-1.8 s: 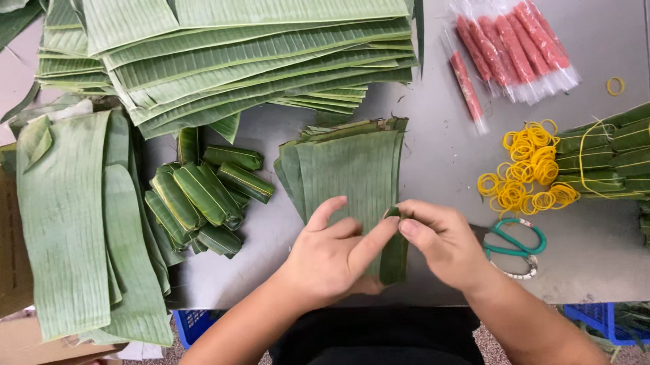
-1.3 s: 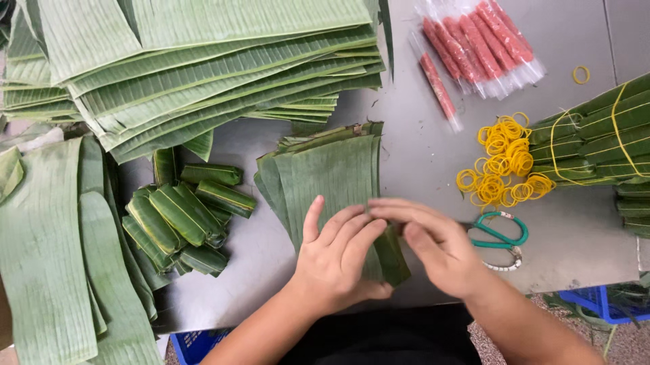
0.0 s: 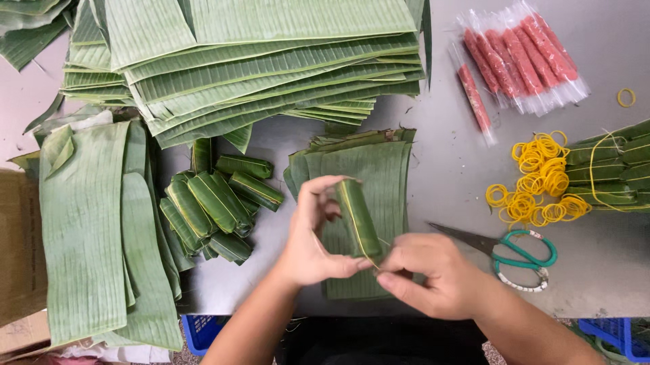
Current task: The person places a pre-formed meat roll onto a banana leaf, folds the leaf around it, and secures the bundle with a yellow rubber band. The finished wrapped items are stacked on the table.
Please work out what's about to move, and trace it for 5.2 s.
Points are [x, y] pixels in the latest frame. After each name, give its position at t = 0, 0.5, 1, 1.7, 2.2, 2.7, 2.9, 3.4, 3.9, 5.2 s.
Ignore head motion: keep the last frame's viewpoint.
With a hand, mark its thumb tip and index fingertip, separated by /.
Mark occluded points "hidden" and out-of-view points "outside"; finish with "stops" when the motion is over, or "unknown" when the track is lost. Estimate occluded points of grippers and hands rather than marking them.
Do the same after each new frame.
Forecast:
banana-leaf wrapped roll: [359, 218] [348, 230] [364, 224] [226, 262] hidden hidden hidden hidden hidden hidden
bunch of banana-leaf wrapped rolls: [215, 210] [215, 210] [215, 210] [215, 210] [215, 201] [234, 177] [247, 163] [349, 241] [345, 223] [274, 248]
banana-leaf wrapped roll: hidden hidden hidden hidden hidden hidden hidden [313, 197] [224, 153] [224, 153]
left hand: [368, 266]/[347, 184] [372, 253]/[314, 191] [381, 263]/[351, 191] [242, 255]/[216, 217] [203, 197]/[152, 186] [222, 197]/[199, 153] [237, 198]/[204, 124] [366, 303]/[295, 198] [366, 279]/[323, 171] [263, 263]/[239, 214]
right hand: [387, 281]/[392, 278] [463, 261]/[406, 235] [382, 272]/[366, 230] [264, 243]/[275, 222] [205, 186]/[229, 159] [235, 197]/[241, 141] [249, 215]/[262, 117] [362, 295]/[361, 194] [345, 285]/[372, 179] [282, 291]/[289, 172]

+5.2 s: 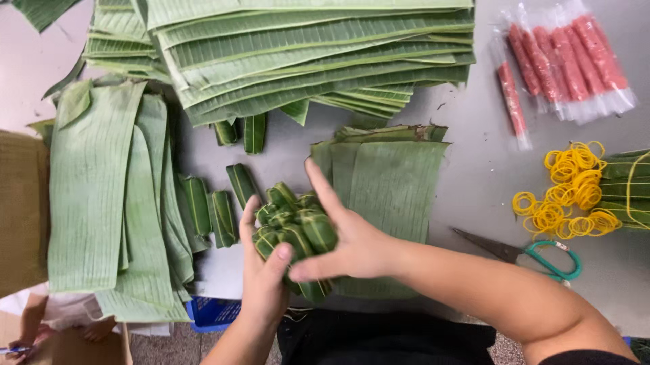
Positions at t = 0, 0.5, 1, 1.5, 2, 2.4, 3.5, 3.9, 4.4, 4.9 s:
bunch of banana-leaf wrapped rolls: [295, 238] [391, 228] [377, 226] [372, 229] [372, 225] [369, 227] [253, 326] [252, 327] [253, 331] [250, 323]
left hand: [285, 253]/[259, 201] [393, 288]/[362, 176] [388, 284]/[349, 186] [380, 295]/[347, 185] [381, 286]/[354, 185] [364, 286]/[347, 180] [288, 331]/[216, 293] [288, 338]/[210, 304] [288, 343]/[203, 317] [290, 332]/[201, 315]
right hand: [303, 283]/[315, 163] [390, 284]/[438, 171] [382, 280]/[405, 177] [378, 290]/[406, 174] [382, 286]/[392, 173] [375, 275]/[388, 181] [334, 294]/[303, 262] [522, 205]/[516, 181] [547, 198]/[556, 200] [247, 272]/[246, 264]

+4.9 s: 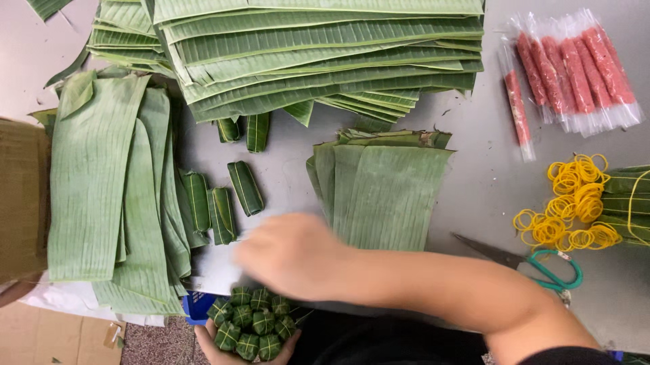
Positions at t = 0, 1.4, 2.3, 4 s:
bunch of banana-leaf wrapped rolls: [251, 322] [248, 339] [360, 256] hidden
yellow rubber band: hidden [194, 330] [339, 215] hidden
left hand: [290, 332]/[202, 312] [292, 336]/[215, 315] [380, 302]/[299, 252] [229, 20]/outside
right hand: [252, 272]/[252, 265] [197, 322]/[198, 318] [420, 241]/[383, 207] unknown

